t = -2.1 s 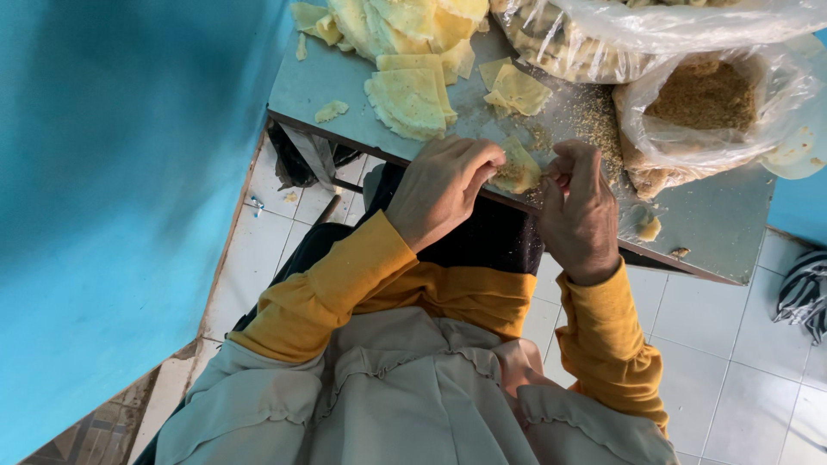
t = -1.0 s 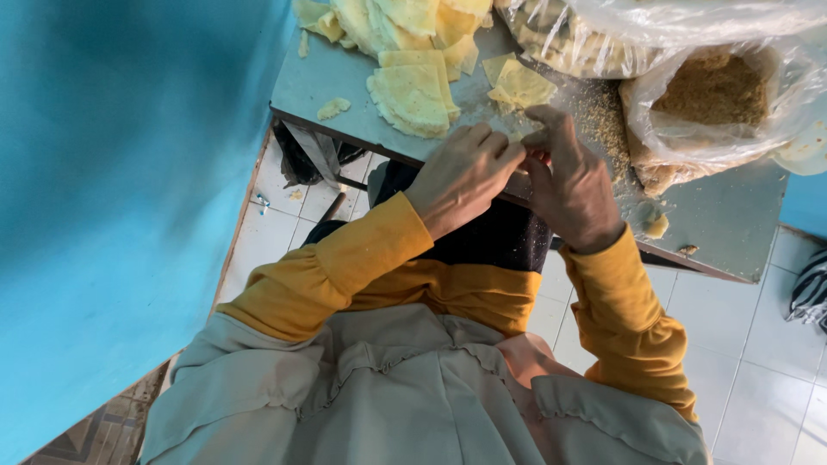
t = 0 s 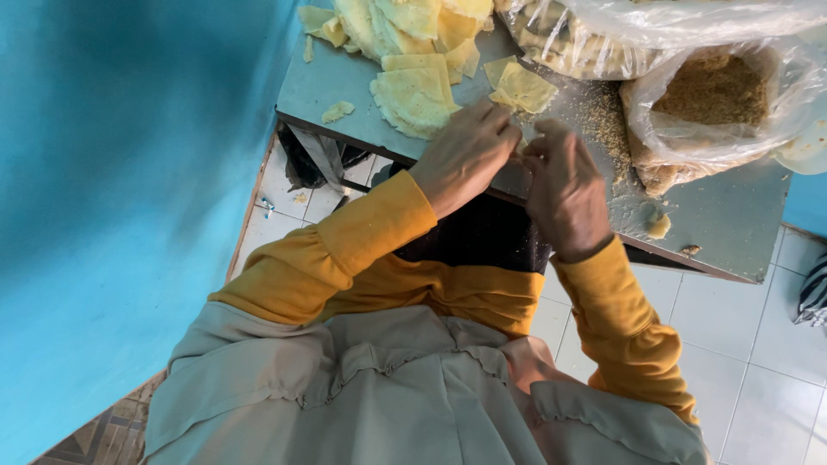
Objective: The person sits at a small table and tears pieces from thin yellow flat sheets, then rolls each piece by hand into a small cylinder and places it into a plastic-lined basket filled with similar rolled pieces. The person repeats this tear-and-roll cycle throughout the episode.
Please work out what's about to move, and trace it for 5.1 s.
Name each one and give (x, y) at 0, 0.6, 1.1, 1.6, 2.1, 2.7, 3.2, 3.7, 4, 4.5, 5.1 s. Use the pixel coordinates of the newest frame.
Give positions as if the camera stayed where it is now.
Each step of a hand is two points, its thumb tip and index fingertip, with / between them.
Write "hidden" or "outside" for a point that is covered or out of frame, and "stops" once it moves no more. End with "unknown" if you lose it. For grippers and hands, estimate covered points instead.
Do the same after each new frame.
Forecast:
thin yellow wrapper sheet: (521, 147) (518, 136) (516, 125) hidden hidden hidden hidden hidden hidden hidden hidden
thin yellow wrapper sheet: hidden hidden hidden hidden hidden (487, 88) (516, 166) (509, 168) (510, 170) (504, 171) (511, 173)
left hand: (493, 150)/(502, 138) (496, 176)/(494, 150) (438, 87)/(448, 40) (387, 63)/(405, 38) (398, 58)/(414, 32) (402, 59)/(418, 33) (484, 195)/(497, 160) (483, 197)/(477, 176) (484, 194)/(476, 175) (488, 189)/(478, 170) (503, 165)/(499, 152)
right hand: (542, 140)/(544, 116) (527, 150)/(541, 119) (542, 116)/(550, 80) (468, 112)/(489, 60) (504, 85)/(513, 40) (517, 80)/(525, 43) (570, 185)/(572, 159) (677, 279)/(652, 232) (658, 259)/(629, 231) (519, 161)/(520, 121) (531, 161)/(540, 119)

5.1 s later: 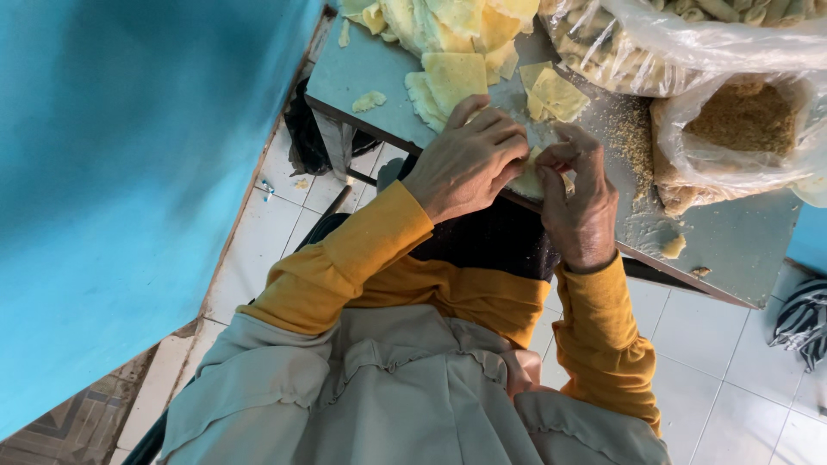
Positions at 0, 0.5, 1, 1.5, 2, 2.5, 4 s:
thin yellow wrapper sheet: (527, 178) (525, 183) (555, 178) (544, 177) (543, 177) (537, 191) (536, 177)
left hand: (519, 170)/(516, 156) (518, 169)/(524, 159) (530, 200)/(558, 181) (538, 201)/(536, 188) (535, 203)/(535, 193) (527, 205)/(526, 203) (519, 166)/(540, 136)
right hand: (548, 168)/(564, 127) (542, 172)/(575, 130) (554, 198)/(598, 167) (540, 210)/(590, 196) (544, 215)/(593, 199) (548, 219)/(592, 195) (629, 234)/(673, 213)

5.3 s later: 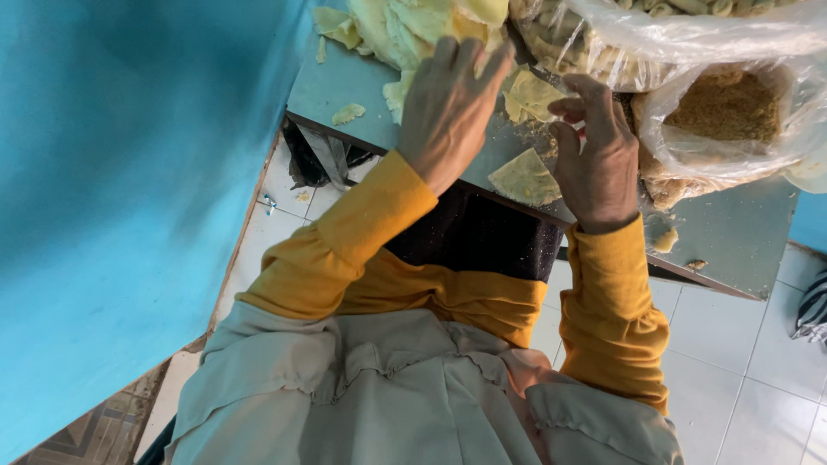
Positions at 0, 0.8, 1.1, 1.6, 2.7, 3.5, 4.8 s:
left hand: (472, 90)/(496, 50) (498, 204)/(499, 184) (502, 195)/(502, 180) (494, 200)/(498, 189) (494, 198)/(493, 189) (499, 198)/(497, 188) (493, 190)/(497, 185)
right hand: (565, 118)/(567, 82) (560, 100)/(552, 89) (576, 100)/(562, 89) (541, 194)/(532, 148) (555, 204)/(534, 181) (676, 84)/(699, 85) (550, 206)/(539, 194)

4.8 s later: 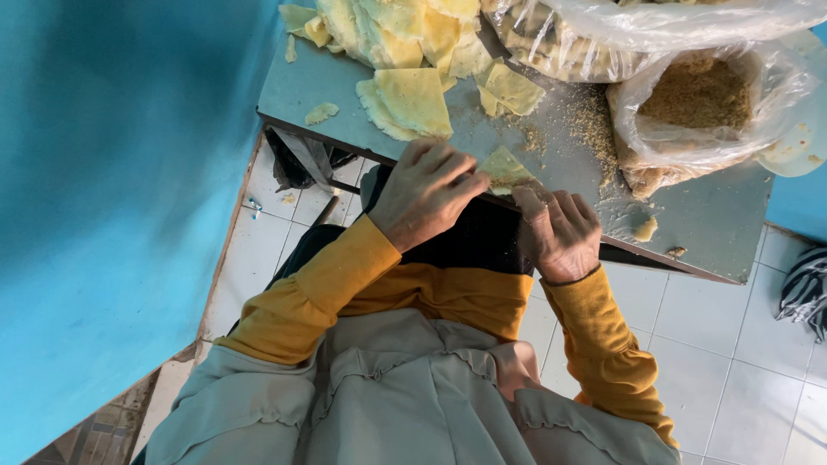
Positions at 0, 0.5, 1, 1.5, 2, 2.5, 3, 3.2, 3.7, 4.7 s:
left hand: (475, 185)/(479, 180) (486, 201)/(495, 179) (485, 198)/(495, 181) (490, 199)/(496, 183) (493, 177)/(497, 165) (493, 181)/(496, 171) (494, 179)/(495, 167) (496, 166)/(491, 163) (492, 171)/(491, 157) (474, 205)/(462, 181)
right hand: (533, 200)/(521, 188) (533, 199)/(546, 178) (550, 185)/(556, 159) (533, 182)/(543, 154) (519, 173)/(532, 116) (520, 180)/(544, 125) (522, 173)/(528, 129) (513, 174)/(516, 113) (521, 160)/(523, 131) (512, 196)/(516, 157)

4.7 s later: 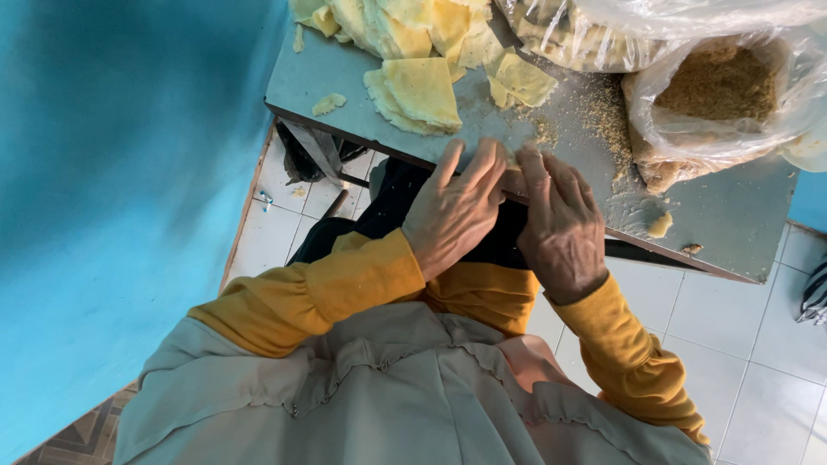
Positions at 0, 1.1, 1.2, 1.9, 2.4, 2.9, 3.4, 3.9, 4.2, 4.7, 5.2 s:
thin yellow wrapper sheet: (420, 89) (417, 81) (419, 80) (613, 62) (504, 161) (496, 162) (502, 160) stops
left hand: (483, 199)/(472, 175) (385, 75)/(406, 40) (386, 74)/(406, 40) (404, 76)/(417, 34) (472, 199)/(480, 170) (466, 186)/(461, 169) (477, 184)/(474, 168) (482, 184)/(480, 170) (482, 179)/(479, 165) (476, 183)/(477, 166) (476, 162)/(470, 147)
right hand: (523, 191)/(527, 150) (432, 104)/(440, 42) (436, 96)/(444, 35) (630, 74)/(678, 6) (574, 205)/(576, 178) (676, 278)/(650, 240) (631, 242)/(612, 228) (534, 164)/(515, 123) (535, 185)/(504, 152) (688, 89)/(694, 75) (713, 67)/(746, 42)

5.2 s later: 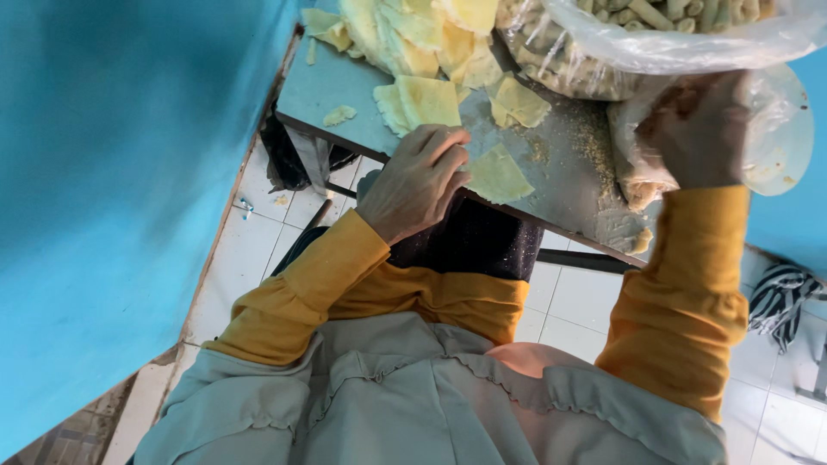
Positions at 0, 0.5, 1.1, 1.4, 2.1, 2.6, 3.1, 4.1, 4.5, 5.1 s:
thin yellow wrapper sheet: (498, 176) (488, 171) (501, 174) (502, 172) (503, 156) (496, 168) (497, 154) (495, 148) hidden hidden
left hand: (469, 177)/(464, 162) (469, 179)/(463, 166) (472, 182)/(477, 171) (469, 201)/(488, 181) (490, 183)/(495, 163) (483, 160)/(486, 152) (471, 171)/(476, 159) (483, 157)/(473, 109) (402, 91)/(415, 53) (413, 97)/(416, 48)
right hand: (678, 99)/(707, 79) (496, 178)/(500, 163) (542, 185)/(543, 152) (543, 191)/(541, 150) (513, 162)/(530, 114) (510, 160)/(521, 115) (512, 163)/(514, 138) (521, 172)/(519, 118) (633, 72)/(635, 42) (439, 102)/(459, 50)

